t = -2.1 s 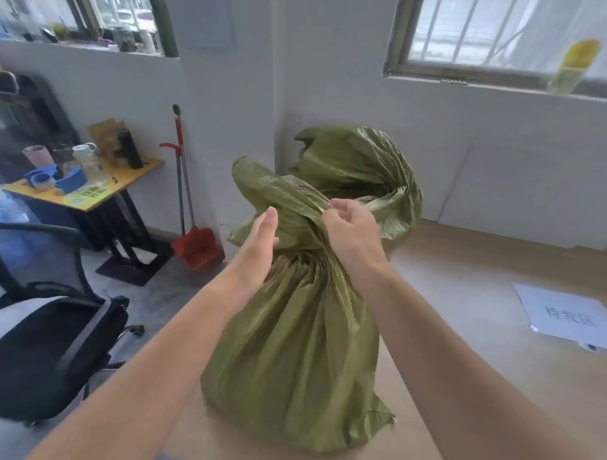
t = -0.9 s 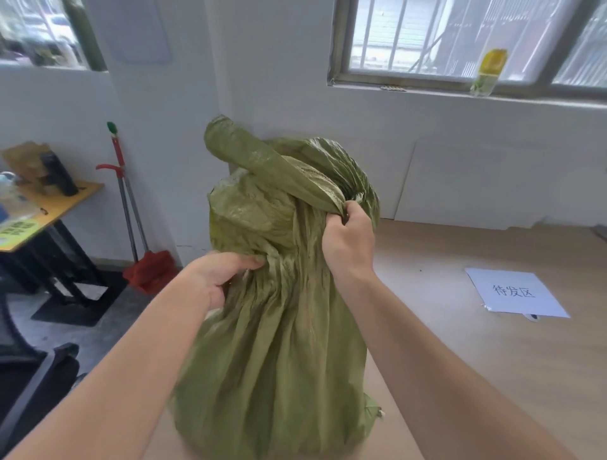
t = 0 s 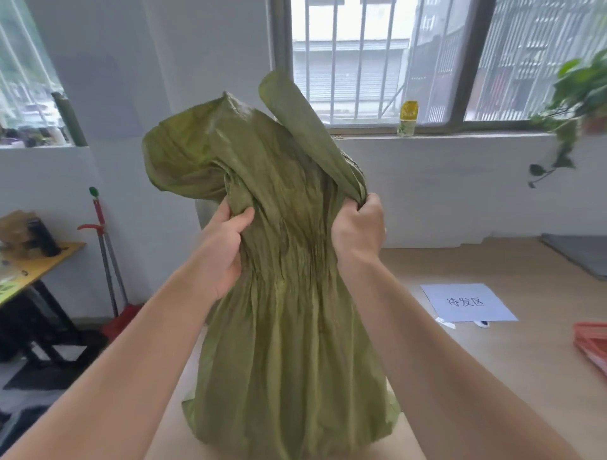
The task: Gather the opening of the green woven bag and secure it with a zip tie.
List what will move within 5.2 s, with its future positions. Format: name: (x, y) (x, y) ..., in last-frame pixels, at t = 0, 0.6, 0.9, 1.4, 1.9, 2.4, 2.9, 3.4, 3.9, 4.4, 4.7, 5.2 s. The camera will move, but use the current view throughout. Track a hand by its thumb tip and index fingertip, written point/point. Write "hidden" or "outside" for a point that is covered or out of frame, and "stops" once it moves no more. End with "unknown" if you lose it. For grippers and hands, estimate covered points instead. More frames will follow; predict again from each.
green woven bag: (289, 280) (479, 266) (529, 260) (586, 261) (582, 283) (576, 246) (571, 263) (575, 253) (590, 263) (590, 268) (597, 275) (589, 276)
left hand: (254, 211)/(254, 188) (427, 198)/(430, 176) (480, 198)/(488, 178) (509, 209)/(488, 200) (534, 219)/(527, 226) (471, 178)/(453, 170) (476, 209)/(465, 208) (496, 181)/(470, 182) (526, 201)/(500, 191) (560, 198)/(508, 192) (572, 221)/(521, 203) (566, 216)/(530, 205)
right hand: (358, 199)/(347, 205) (548, 190)/(531, 202) outside/(589, 196) outside outside outside outside outside outside outside outside outside

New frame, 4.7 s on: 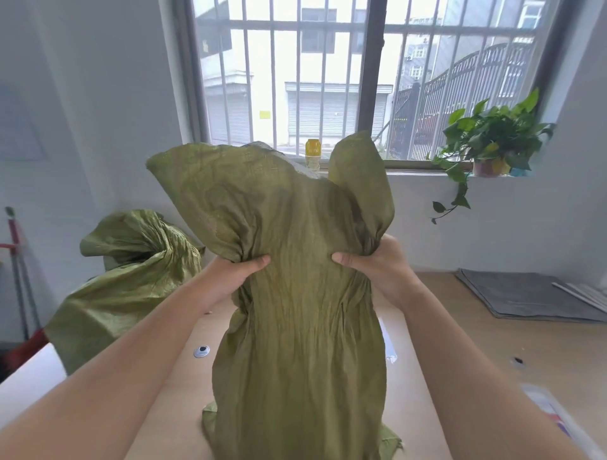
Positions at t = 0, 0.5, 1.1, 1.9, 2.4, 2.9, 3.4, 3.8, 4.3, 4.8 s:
green woven bag: (302, 308) (301, 309) (299, 312) (304, 310) (300, 311) (303, 315) (312, 319) (319, 324) (320, 345) (326, 369)
left hand: (273, 255)/(259, 236) (278, 250)/(272, 239) (287, 248)/(288, 243) (304, 227)/(322, 240) (299, 214)/(325, 232) (314, 294)/(308, 256) (326, 291)/(316, 288) (325, 290)/(318, 291) (323, 321)/(330, 320) (319, 328)/(317, 334)
right hand: (336, 255)/(341, 240) (341, 237)/(332, 235) (317, 240)/(307, 237) (306, 243)/(298, 234) (295, 259)/(301, 237) (292, 242)/(295, 233) (292, 238)/(288, 235) (302, 236)/(308, 237) (309, 253)/(313, 253) (323, 250)/(325, 259)

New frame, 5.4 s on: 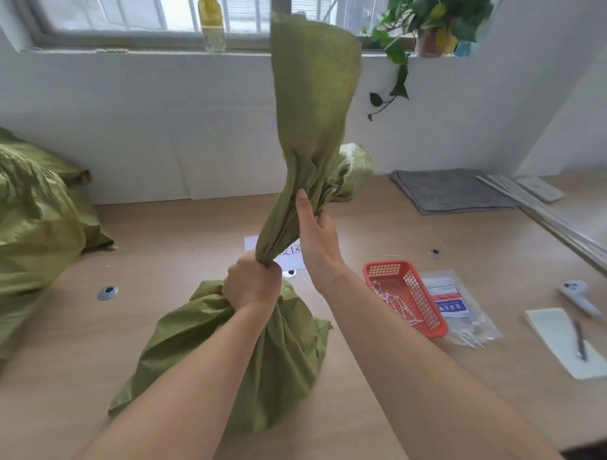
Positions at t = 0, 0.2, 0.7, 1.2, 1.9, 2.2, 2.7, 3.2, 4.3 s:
green woven bag: (270, 337) (297, 354) (281, 371) (340, 391) (387, 380) (388, 368) (385, 354) (381, 349) (390, 358)
left hand: (261, 271)/(267, 274) (289, 284)/(297, 287) (351, 326)/(357, 331) (410, 346)/(416, 352) (456, 345)/(443, 348) (457, 339)/(443, 341) (448, 332)/(438, 333) (441, 327)/(434, 328) (450, 311)/(435, 313)
right hand: (299, 193)/(294, 213) (350, 238)/(332, 259) (412, 324)/(403, 315) (478, 353)/(468, 340) (502, 372)/(492, 370) (483, 364)/(478, 363) (480, 354)/(470, 346) (485, 349)/(474, 341) (510, 333)/(509, 331)

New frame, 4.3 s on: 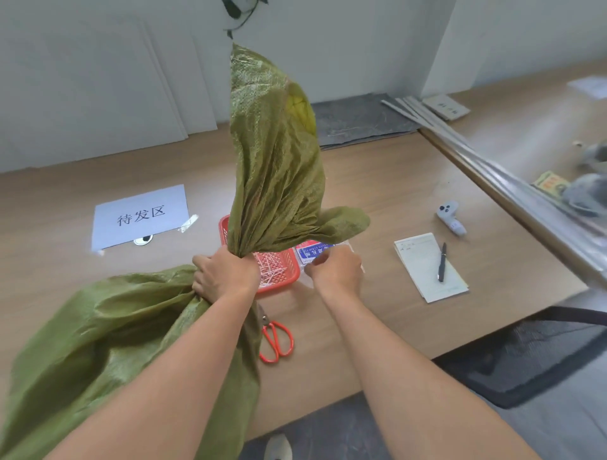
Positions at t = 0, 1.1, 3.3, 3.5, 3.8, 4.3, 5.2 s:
green woven bag: (142, 327) outside outside outside outside outside outside
left hand: (238, 256)/(231, 261) outside outside outside outside outside outside
right hand: (311, 268)/(312, 265) outside outside outside outside outside outside

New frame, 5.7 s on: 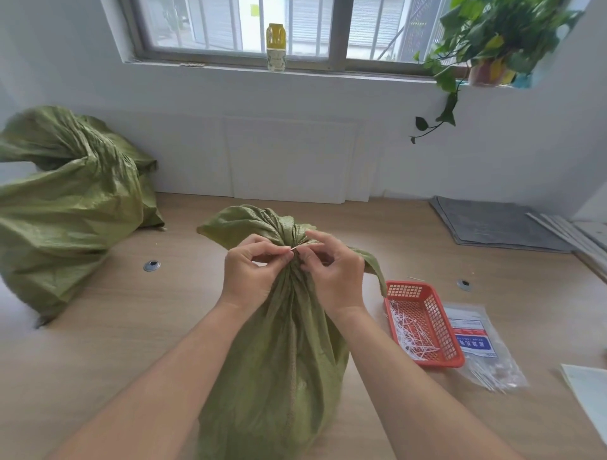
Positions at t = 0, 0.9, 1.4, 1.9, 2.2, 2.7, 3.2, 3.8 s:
left hand: (290, 257)/(287, 251) (296, 255)/(294, 249) (297, 255)/(292, 250) (298, 254)/(298, 249) (287, 256)/(287, 255) (294, 253)/(293, 251) (291, 261)/(280, 264) (291, 252)/(292, 248)
right hand: (300, 250)/(304, 236) (304, 250)/(301, 245) (305, 254)/(296, 249) (302, 249)/(300, 253) (307, 250)/(304, 256) (296, 246)/(300, 267) (295, 258)/(301, 271) (329, 226)/(312, 247)

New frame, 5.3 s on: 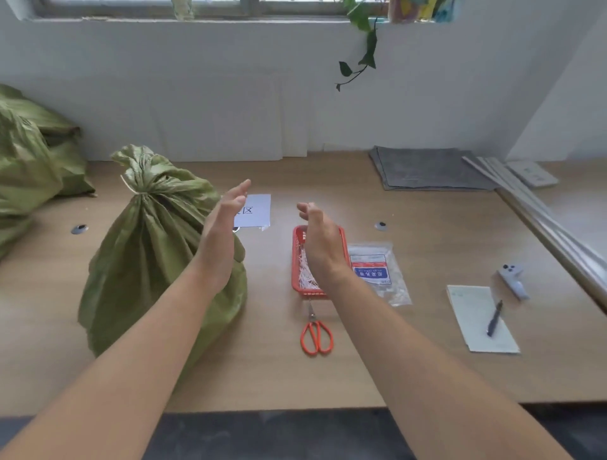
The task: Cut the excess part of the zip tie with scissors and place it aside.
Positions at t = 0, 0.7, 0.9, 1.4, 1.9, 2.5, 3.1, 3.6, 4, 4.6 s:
orange-handled scissors: (315, 331) (315, 331) (315, 331) (315, 330) (309, 316) (293, 301) (248, 243) (181, 222) (161, 209) (162, 210)
left hand: (242, 202)/(255, 179) (287, 279)/(294, 266) (291, 294)/(297, 283) (289, 301)/(295, 294) (288, 285)/(293, 278) (269, 255)/(274, 243) (195, 217)/(203, 200) (102, 188)/(121, 179) (129, 188)/(127, 180) (120, 184)/(116, 176)
right hand: (311, 204)/(291, 207) (318, 301)/(315, 297) (316, 319)/(317, 314) (319, 344)/(324, 335) (304, 324)/(305, 332) (288, 306)/(288, 318) (240, 241)/(251, 251) (176, 215)/(193, 229) (158, 206)/(177, 219) (166, 223)/(177, 215)

